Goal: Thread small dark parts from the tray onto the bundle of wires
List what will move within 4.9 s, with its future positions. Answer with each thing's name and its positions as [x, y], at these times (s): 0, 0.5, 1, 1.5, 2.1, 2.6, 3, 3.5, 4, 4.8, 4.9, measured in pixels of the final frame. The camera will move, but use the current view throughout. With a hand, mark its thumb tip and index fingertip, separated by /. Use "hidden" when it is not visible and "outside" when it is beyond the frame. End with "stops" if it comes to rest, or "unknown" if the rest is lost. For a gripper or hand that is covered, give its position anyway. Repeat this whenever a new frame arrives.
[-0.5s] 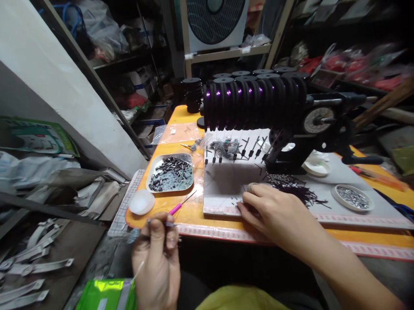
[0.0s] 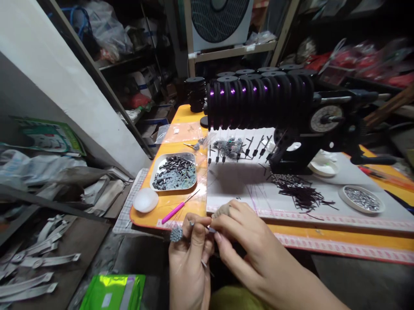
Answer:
wire bundle with gray-blue bead tips: [184, 236] [155, 239] [110, 236] [176, 237] [146, 236] [106, 255] [104, 266] [133, 264] [164, 262] [193, 255] [194, 257]
left hand: [202, 222]/[204, 219] [181, 228]/[181, 233] [122, 214]/[131, 219] [195, 223]/[199, 222] [165, 221]/[172, 221] [127, 237]/[140, 229] [123, 246]/[139, 235] [153, 247]/[164, 237] [189, 248]/[198, 243] [220, 244]/[222, 241] [222, 246]/[222, 243]
right hand: [219, 233]/[216, 247] [232, 256]/[233, 275] [260, 208]/[255, 211] [234, 222]/[219, 221] [233, 231]/[229, 239] [209, 209]/[206, 201] [185, 174]/[170, 169] [161, 258]/[161, 268] [199, 257]/[198, 268] [228, 253]/[226, 263] [231, 255]/[227, 263]

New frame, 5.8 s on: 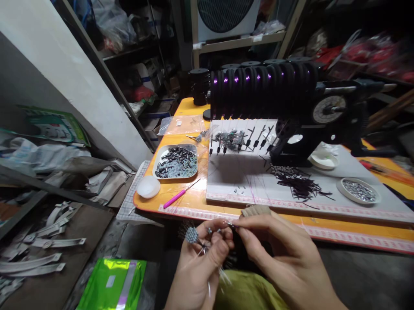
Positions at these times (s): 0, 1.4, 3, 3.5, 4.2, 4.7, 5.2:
wire bundle with gray-blue bead tips: [194, 238] [199, 234] hidden hidden [213, 241] [204, 246] [207, 247]
red-handled pliers: hidden hidden [354, 120] [366, 112] [289, 291] [263, 279] [261, 278]
left hand: [229, 240]/[222, 223] [237, 238]/[232, 240] unknown
right hand: [241, 233]/[236, 232] [255, 241]/[239, 243] [375, 131]/[374, 124] [359, 111]/[362, 103] [288, 292]/[265, 254] [264, 277]/[244, 244] [266, 275]/[245, 243]

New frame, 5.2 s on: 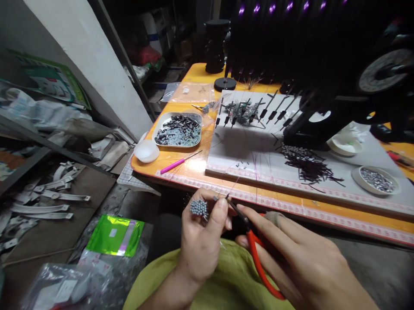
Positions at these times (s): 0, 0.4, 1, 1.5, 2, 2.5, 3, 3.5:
wire bundle with gray-blue bead tips: [200, 209] [203, 211] [203, 208] [202, 206] [208, 208] [215, 225] [237, 261] [218, 215]
red-handled pliers: [253, 241] [256, 242] [259, 243] [263, 243] [317, 238] [319, 246] [295, 235] [311, 254]
left hand: [223, 199]/[223, 212] [224, 200]/[228, 212] [225, 198]/[231, 210] [226, 199]/[230, 210] [237, 204]/[235, 218] [248, 220]/[241, 235] [239, 240]/[253, 247] [246, 237]/[236, 242]
right hand: [257, 240]/[241, 210] [257, 241]/[238, 212] [259, 242]/[241, 219] [252, 241]/[233, 230] [267, 228]/[275, 206] [260, 230]/[280, 220] [253, 229]/[266, 215] [257, 241]/[282, 238]

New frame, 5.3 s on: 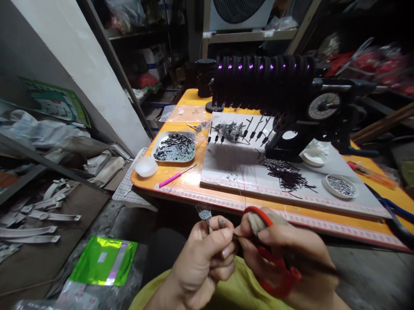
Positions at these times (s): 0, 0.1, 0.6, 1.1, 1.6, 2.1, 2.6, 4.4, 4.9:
wire bundle with gray-blue bead tips: [206, 217] [205, 221] [207, 237] [206, 229] [189, 232] [214, 264] [215, 262] [180, 224] [194, 237]
red-handled pliers: [278, 254] [284, 245] [280, 253] [264, 255] [251, 258] [268, 241] [272, 237] hidden [247, 252]
left hand: [237, 227]/[228, 237] [238, 227]/[228, 235] [232, 235]/[228, 233] [232, 225]/[226, 236] [214, 223]/[212, 228] [222, 238]/[224, 236] [224, 236]/[225, 237] [201, 221]/[195, 226] [221, 237]/[214, 237]
right hand: [245, 244]/[261, 238] [248, 240]/[265, 229] [246, 242]/[257, 233] unknown

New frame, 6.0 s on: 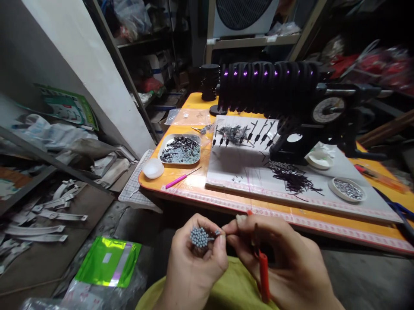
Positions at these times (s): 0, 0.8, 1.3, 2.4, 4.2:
wire bundle with gray-blue bead tips: [200, 239] [197, 228] [202, 227] [187, 207] [375, 171]
red-handled pliers: [261, 258] [270, 258] [250, 252] [343, 212] hidden
left hand: [229, 238]/[219, 239] [229, 228]/[218, 240] [232, 228]/[218, 239] [210, 207]/[204, 218] [362, 178]/[365, 180]
right hand: [239, 243]/[240, 230] [250, 246]/[246, 231] [245, 251]/[232, 235] [295, 212]/[312, 194] unknown

